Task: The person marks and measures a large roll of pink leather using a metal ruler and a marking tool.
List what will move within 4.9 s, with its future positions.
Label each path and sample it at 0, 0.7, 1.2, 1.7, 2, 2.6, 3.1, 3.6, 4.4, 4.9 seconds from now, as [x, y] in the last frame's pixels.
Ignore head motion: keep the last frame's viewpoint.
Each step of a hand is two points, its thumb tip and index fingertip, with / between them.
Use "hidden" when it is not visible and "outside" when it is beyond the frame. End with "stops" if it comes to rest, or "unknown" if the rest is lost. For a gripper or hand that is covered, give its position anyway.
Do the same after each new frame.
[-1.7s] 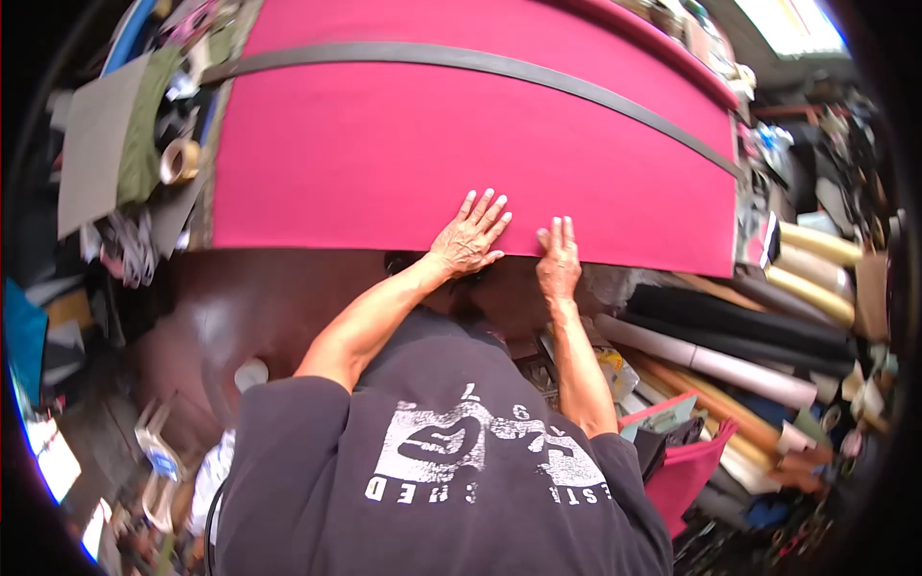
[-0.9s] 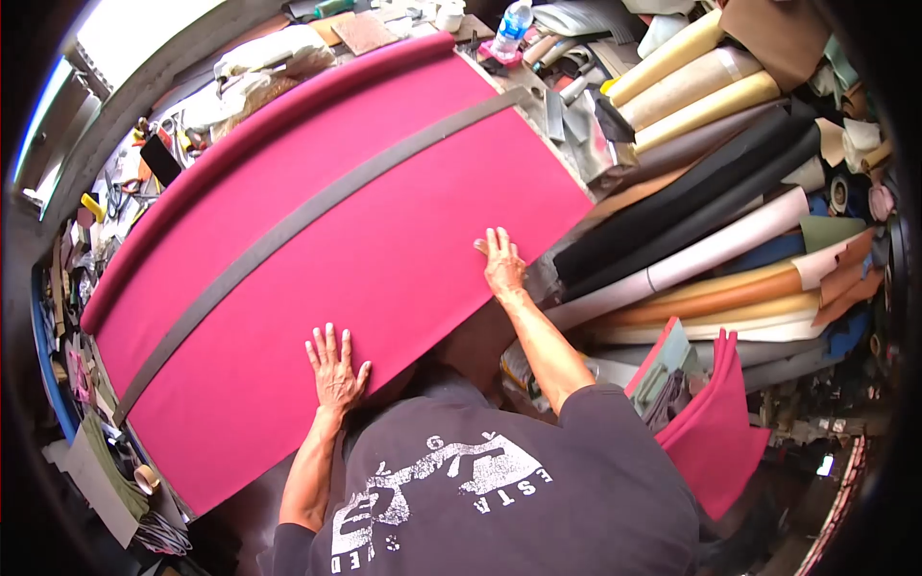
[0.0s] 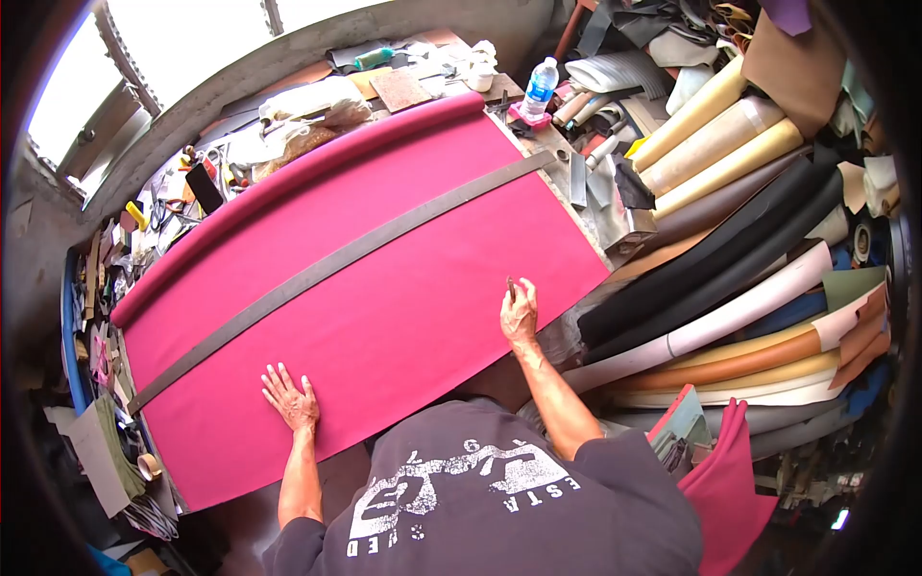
small cutting knife: [511, 289] [416, 325] [198, 347] [128, 382] [126, 386] [127, 391] [144, 373] [191, 334] [305, 254] [359, 221]
left hand: [304, 379]/[279, 364] [276, 385]/[248, 381] [159, 396]/[148, 406] [147, 394]/[138, 403] [147, 395]/[138, 404] [148, 392]/[135, 403] [150, 391]/[136, 402] [209, 348]/[185, 360] [294, 292]/[260, 308] [334, 266]/[290, 289]
right hand: [509, 293]/[514, 282] [402, 330]/[399, 328] [193, 352]/[197, 352] [127, 389]/[129, 387] [126, 394]/[127, 391] [127, 396]/[128, 396] [145, 381]/[147, 378] [192, 341]/[189, 341] [303, 265]/[298, 265] [359, 228]/[354, 231]

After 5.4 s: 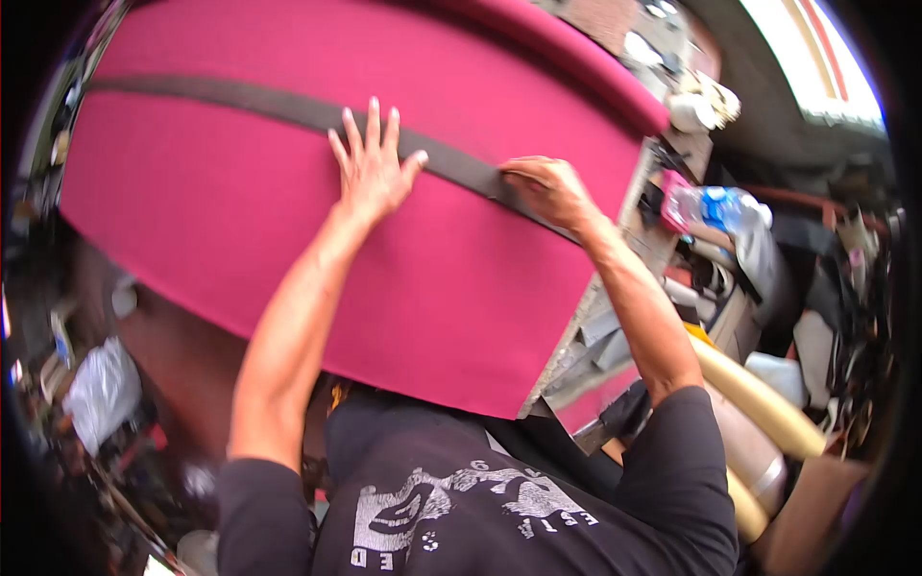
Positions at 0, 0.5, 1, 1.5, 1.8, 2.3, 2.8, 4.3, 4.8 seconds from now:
small cutting knife: [524, 177] [540, 189] [712, 191] [253, 78] [126, 65] [84, 69] [82, 71] [512, 169] [705, 227]
left hand: [415, 154]/[386, 110] [451, 170]/[428, 122] [450, 169]/[425, 123] [152, 108]/[135, 100] [101, 91]/[90, 92] [96, 93]/[88, 93] [96, 95]/[88, 94] [231, 107]/[208, 90] [237, 105]/[215, 87]
right hand: [509, 179]/[505, 169] [534, 191]/[532, 184] [702, 188]/[705, 168] [238, 83]/[247, 78] [118, 74]/[128, 72] [77, 78]/[87, 70] [78, 80]/[84, 74] [498, 170]/[495, 160] [689, 218]/[689, 210]

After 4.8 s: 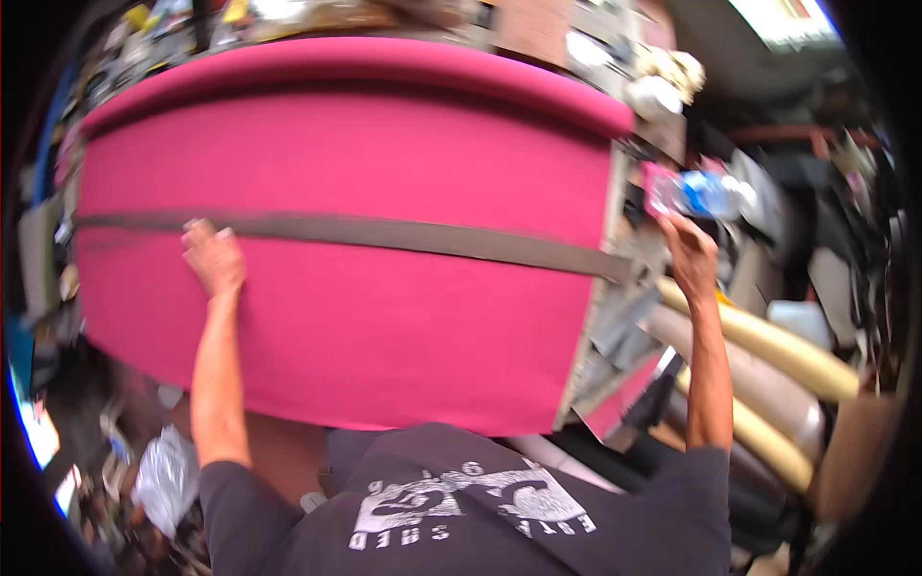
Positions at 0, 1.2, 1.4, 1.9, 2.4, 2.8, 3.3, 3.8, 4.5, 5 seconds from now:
long metal ruler: [353, 230] [353, 230] [353, 230] [353, 230] [225, 197] [205, 171] [137, 106] [156, 112] [166, 69] [166, 69]
small cutting knife: [683, 233] hidden hidden [289, 225] [268, 225] [173, 155] [99, 89] [122, 87] [299, 409] [214, 421]
pink leather sheet: [339, 334] [232, 278] [224, 280] [224, 280] [224, 280] [224, 280] [224, 280] [224, 280] [254, 282] [250, 288]
left hand: [226, 231]/[199, 219] [121, 354]/[113, 358] [111, 331]/[101, 320] [122, 228]/[123, 210] [123, 224]/[116, 213] [79, 212]/[76, 210] [40, 202]/[40, 207] [58, 199]/[56, 195] [103, 329]/[103, 329] [103, 321]/[108, 326]
right hand: [665, 229]/[665, 220] [395, 428]/[406, 434] [343, 377]/[350, 377] [293, 239]/[287, 213] [272, 234]/[271, 220] [259, 189]/[254, 191] [93, 98]/[106, 86] [117, 96]/[123, 85] [293, 406]/[298, 401] [207, 418]/[211, 408]

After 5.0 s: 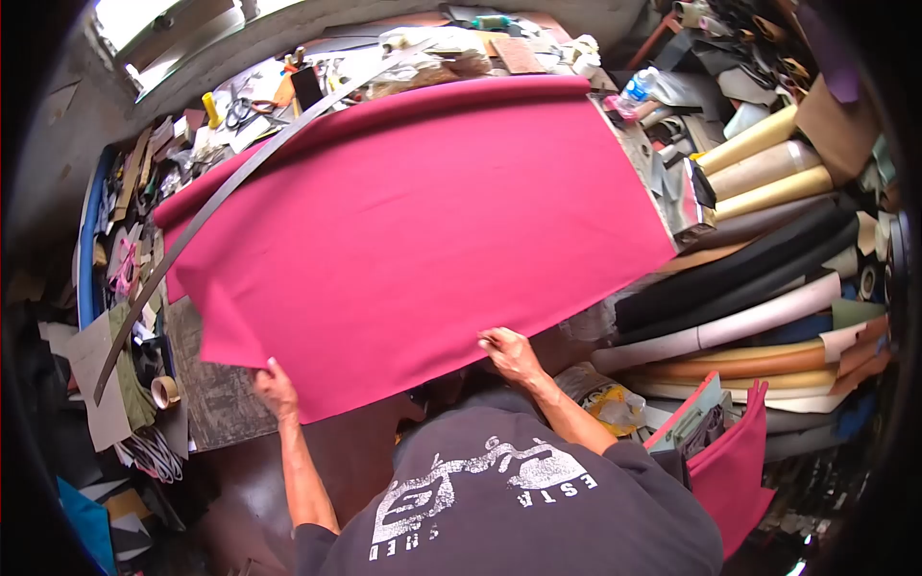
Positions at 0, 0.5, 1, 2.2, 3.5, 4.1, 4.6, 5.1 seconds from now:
small cutting knife: [490, 341] [611, 235] [623, 224] [695, 222] [670, 263] hidden hidden hidden
pink leather sheet: [425, 288] [507, 241] [503, 242] [563, 232] [562, 234] [569, 225] [653, 410] [740, 534]
left hand: [271, 359]/[274, 370] [585, 259]/[593, 239] [411, 308]/[391, 301] [454, 275]/[440, 272] [485, 291]/[476, 290] [398, 214]/[394, 191] [495, 163]/[495, 147] [813, 403]/[808, 389]
right hand: [482, 341]/[481, 331] [601, 233]/[609, 221] [616, 230]/[631, 217] [692, 222]/[693, 220] [664, 253]/[664, 264] [678, 245]/[685, 248] [756, 462]/[757, 462] outside

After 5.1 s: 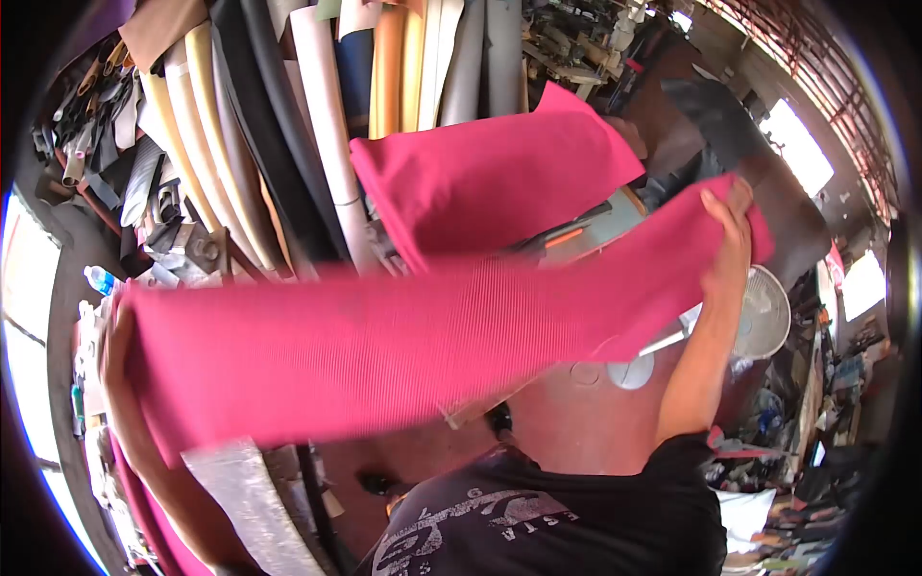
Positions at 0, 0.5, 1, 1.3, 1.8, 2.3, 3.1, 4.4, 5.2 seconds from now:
small cutting knife: hidden [696, 104] [631, 178] hidden hidden hidden hidden hidden [224, 439]
pink leather sheet: [439, 338] [526, 55] [515, 175] [521, 170] [507, 178] [485, 177] [466, 176] stops
left hand: [115, 309]/[131, 286] [367, 34]/[355, 45] [404, 227]/[398, 230] [397, 227]/[387, 227] [438, 244]/[420, 247] [433, 241]/[413, 246] [445, 232]/[427, 227] [364, 555]/[359, 550] outside
right hand: [713, 190]/[724, 171] [695, 71]/[692, 75] [628, 149]/[631, 150] [638, 144]/[642, 143] [633, 203]/[641, 202] [587, 387]/[590, 387] [575, 425]/[578, 423] [506, 405]/[511, 405] [196, 435]/[202, 435]

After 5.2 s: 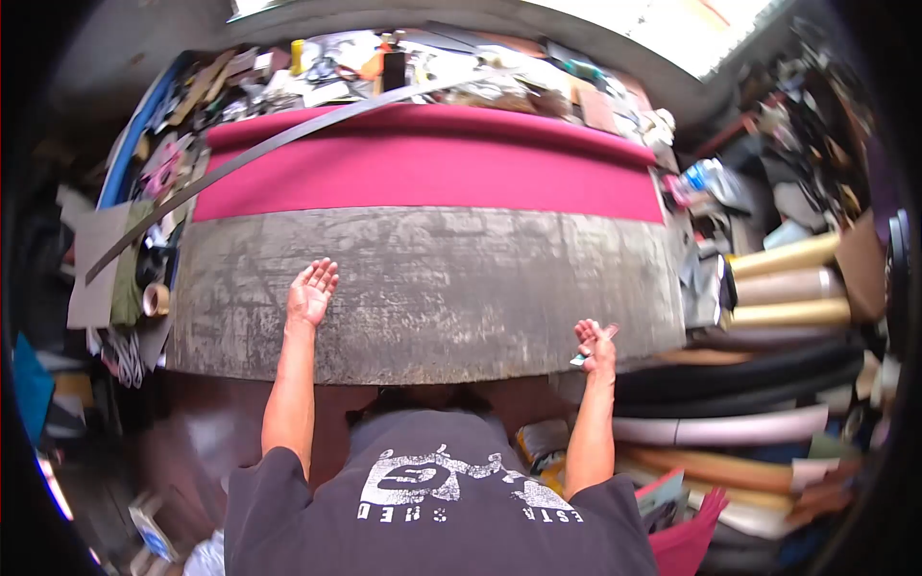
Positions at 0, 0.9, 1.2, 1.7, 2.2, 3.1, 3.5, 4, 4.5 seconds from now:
small cutting knife: [582, 354] [604, 214] [609, 224] [615, 301] [616, 318] [618, 352] hidden hidden hidden
roll of pink leather: [432, 118] [415, 124] [418, 125] [408, 185] [406, 230] [419, 255] [423, 196] [450, 135] [444, 132]
left hand: [313, 265]/[320, 262] [287, 177]/[287, 185] [293, 204]/[293, 206] [282, 295]/[286, 297] [282, 351]/[285, 352] [351, 290]/[319, 264] [370, 132]/[346, 113] [394, 185]/[385, 163] [263, 363]/[250, 384]
right hand: [594, 320]/[588, 321] [603, 192]/[602, 200] [599, 212]/[599, 218] [608, 286]/[606, 291] [607, 331]/[612, 327] [614, 340]/[612, 342] [613, 340]/[611, 341] [616, 336]/[615, 342] [628, 338]/[627, 346]

